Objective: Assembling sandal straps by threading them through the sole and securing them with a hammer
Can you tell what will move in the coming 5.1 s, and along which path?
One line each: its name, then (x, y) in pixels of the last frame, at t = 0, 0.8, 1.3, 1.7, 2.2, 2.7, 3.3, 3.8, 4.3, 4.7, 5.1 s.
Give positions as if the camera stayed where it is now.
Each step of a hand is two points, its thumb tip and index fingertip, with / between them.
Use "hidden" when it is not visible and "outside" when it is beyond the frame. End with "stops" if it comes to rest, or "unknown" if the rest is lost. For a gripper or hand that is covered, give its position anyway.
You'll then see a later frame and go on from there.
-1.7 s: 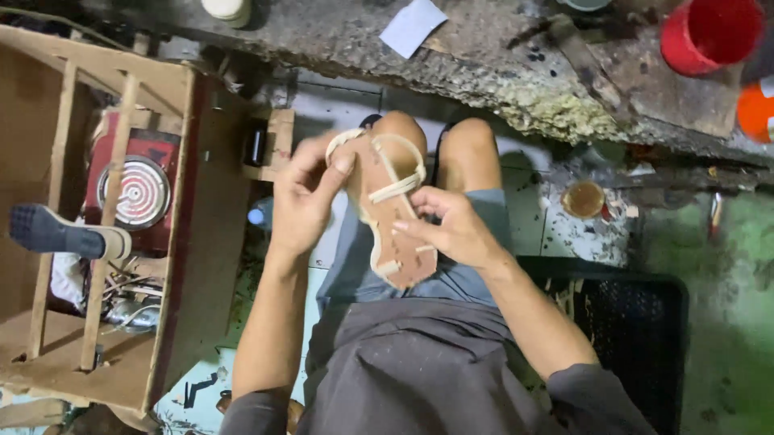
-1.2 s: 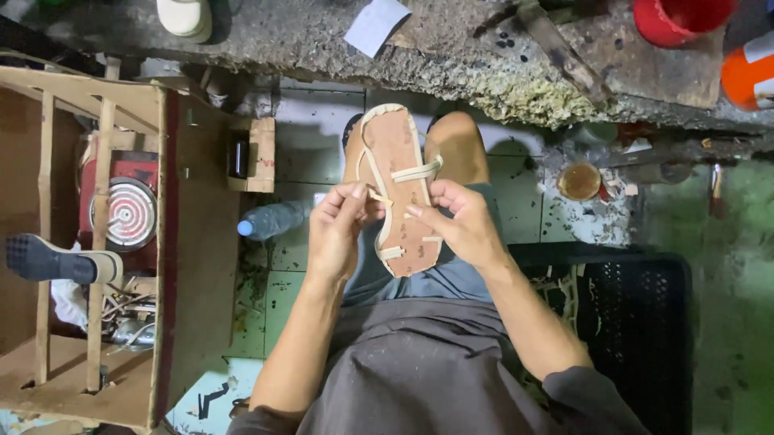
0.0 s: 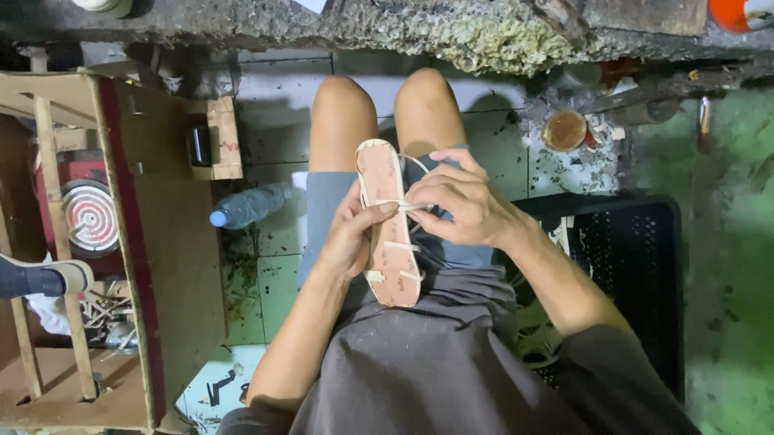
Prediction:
cream strappy sandal upper with tan underside: (389, 224) (391, 229) (400, 232) (407, 231) (413, 230) (410, 227) (392, 228) (370, 198) (379, 171) (390, 224) (397, 227)
left hand: (391, 205)/(385, 172) (406, 218)/(383, 172) (400, 191)/(389, 176) (409, 187)/(404, 181) (424, 181)/(416, 172) (415, 170)/(416, 162) (371, 155)/(384, 175) (343, 160)/(331, 170) (301, 172)/(256, 138) (391, 201)/(385, 181) (401, 202)/(394, 187)
right hand: (411, 207)/(408, 202) (415, 218)/(422, 212) (420, 174)/(413, 177) (429, 168)/(433, 178) (424, 158)/(428, 165) (427, 159)/(427, 164) (405, 158)/(404, 172) (393, 142)/(391, 133) (429, 158)/(431, 78) (431, 142)/(407, 160) (426, 142)/(422, 165)

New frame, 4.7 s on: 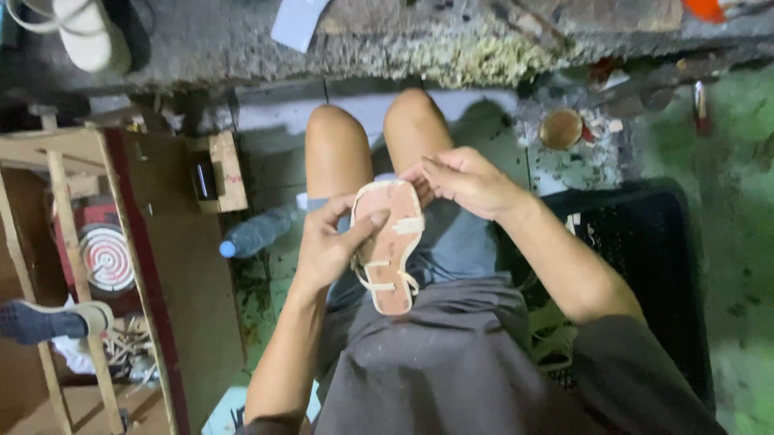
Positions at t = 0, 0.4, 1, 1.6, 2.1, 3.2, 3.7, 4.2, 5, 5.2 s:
cream strappy sandal upper with tan underside: (388, 244) (395, 246) (404, 247) (402, 244) (396, 244) (350, 207) (333, 140) (344, 152) (378, 191) (375, 192)
left hand: (388, 221)/(380, 202) (397, 222)/(389, 208) (410, 219)/(403, 205) (403, 210)/(400, 204) (367, 190)/(376, 215) (280, 161)/(299, 184) (293, 188)/(285, 177) (337, 197)/(315, 173) (385, 200)/(363, 162) (383, 202)/(361, 165)
right hand: (420, 161)/(399, 180) (415, 162)/(414, 184) (414, 184)/(429, 188) (409, 197)/(401, 185) (403, 189)/(399, 184) (418, 150)/(398, 170) (408, 208)/(402, 203) (403, 212)/(401, 202) (389, 170)/(397, 174) (421, 177)/(424, 166)

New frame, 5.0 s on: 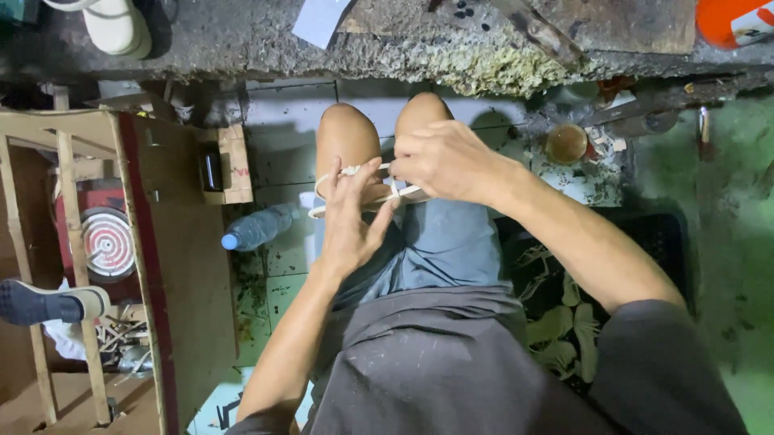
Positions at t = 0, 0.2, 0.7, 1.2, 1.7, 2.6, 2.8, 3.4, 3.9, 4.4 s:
cream strappy sandal upper with tan underside: (389, 191) (387, 191) (402, 178) (327, 222) (402, 202) (416, 172) (418, 168) (411, 127) (375, 194) (372, 193)
black heeled outsole with cream rim: (51, 303) (51, 303) (51, 303) (51, 303) (27, 308) (284, 266) (303, 253) (352, 179) (364, 199) hidden
left hand: (396, 201)/(378, 160) (393, 202)/(376, 163) (384, 202)/(356, 172) (304, 219)/(263, 175) (79, 281)/(42, 299) (307, 269)/(274, 217) (263, 243)/(256, 229) (297, 160)/(276, 138) (315, 188)/(286, 150) (316, 187)/(291, 150)
right hand: (402, 171)/(408, 176) (433, 180)/(437, 169) (436, 159)/(438, 131) (420, 212)/(405, 193) (483, 187)/(478, 175) (491, 166)/(487, 159) (485, 167)/(489, 160) (485, 168)/(478, 155) (442, 220)/(432, 205) (448, 217)/(438, 200)

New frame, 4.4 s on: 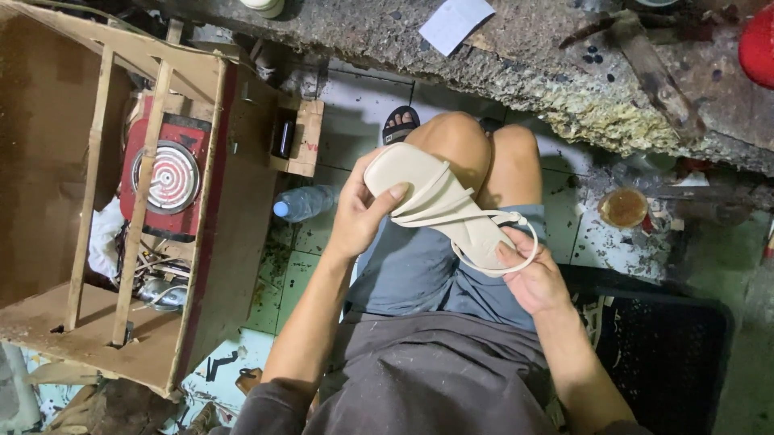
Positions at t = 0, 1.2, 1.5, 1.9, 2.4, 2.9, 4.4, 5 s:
cream strappy sandal upper with tan underside: (443, 205) (428, 209) (422, 209) (465, 256) (427, 255) (418, 254) (416, 259) (406, 253)
black heeled outsole with cream rim: hidden hidden hidden hidden (426, 252) (414, 252) (418, 253) (443, 229)
left hand: (402, 185)/(387, 143) (375, 177)/(362, 150) (356, 182)/(346, 165) (448, 170)/(485, 177) (396, 173)/(420, 186) (389, 183)/(413, 193) (389, 206)/(418, 216) (385, 210)/(415, 210)
right hand: (503, 248)/(498, 230) (486, 237)/(491, 223) (492, 247)/(497, 248) (474, 213)/(481, 195) (466, 247)/(475, 257) (422, 280)/(436, 232) (395, 266)/(444, 225) (385, 259)/(426, 214)

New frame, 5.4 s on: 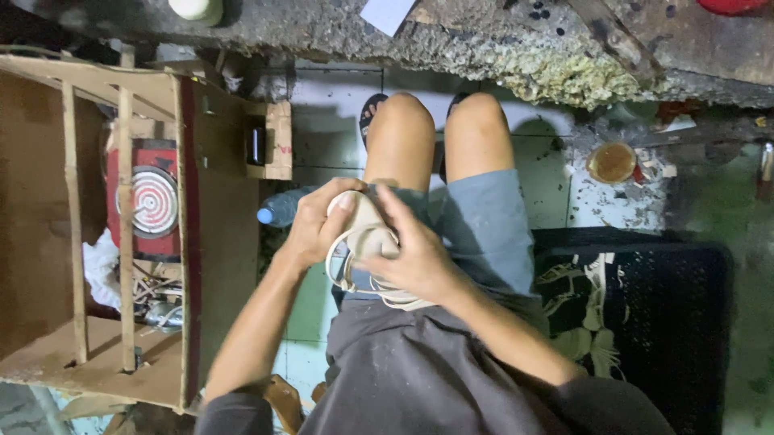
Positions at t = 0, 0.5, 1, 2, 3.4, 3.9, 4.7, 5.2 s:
cream strappy sandal upper with tan underside: (373, 245) (435, 188) (441, 188) (455, 192) (438, 177) stops
black heeled outsole with cream rim: (414, 194) (430, 176) (439, 177) (459, 171) (439, 164) (439, 164) (436, 168) (436, 170)
left hand: (351, 198)/(363, 182) (384, 200)/(384, 178) (430, 195)/(413, 181) (428, 193)/(423, 183) (427, 182)/(422, 165) (427, 185)/(426, 167) (431, 187)/(425, 168) (434, 181)/(424, 172)
right hand: (360, 262)/(384, 182) (439, 188)/(442, 162) (432, 202)/(432, 199) (446, 200)/(438, 211) (442, 176)/(450, 160) (428, 188)/(447, 162) (449, 177)/(443, 166) (447, 177)/(459, 171)

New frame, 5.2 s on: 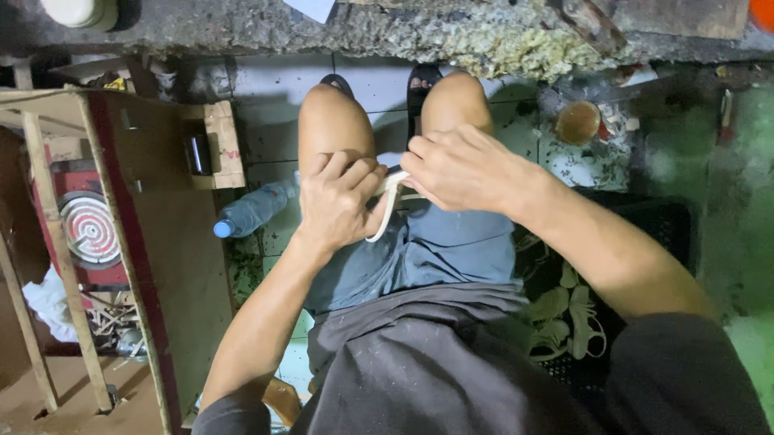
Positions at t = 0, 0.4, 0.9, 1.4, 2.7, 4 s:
cream strappy sandal upper with tan underside: (397, 184) (402, 184) (417, 180) (414, 185) (429, 182) (435, 182)
black heeled outsole with cream rim: (395, 170) (399, 169) (414, 166) (411, 173) (417, 178) (427, 175)
left hand: (394, 184)/(383, 175) (390, 188)/(377, 175) (390, 188)/(380, 175) (384, 198)/(379, 180) (441, 179)/(453, 167) (448, 185)/(455, 166)
right hand: (409, 177)/(421, 168) (411, 184)/(413, 159) (428, 177)/(428, 153) (432, 181)/(433, 164) (452, 172)/(454, 162) (478, 183)/(467, 164)

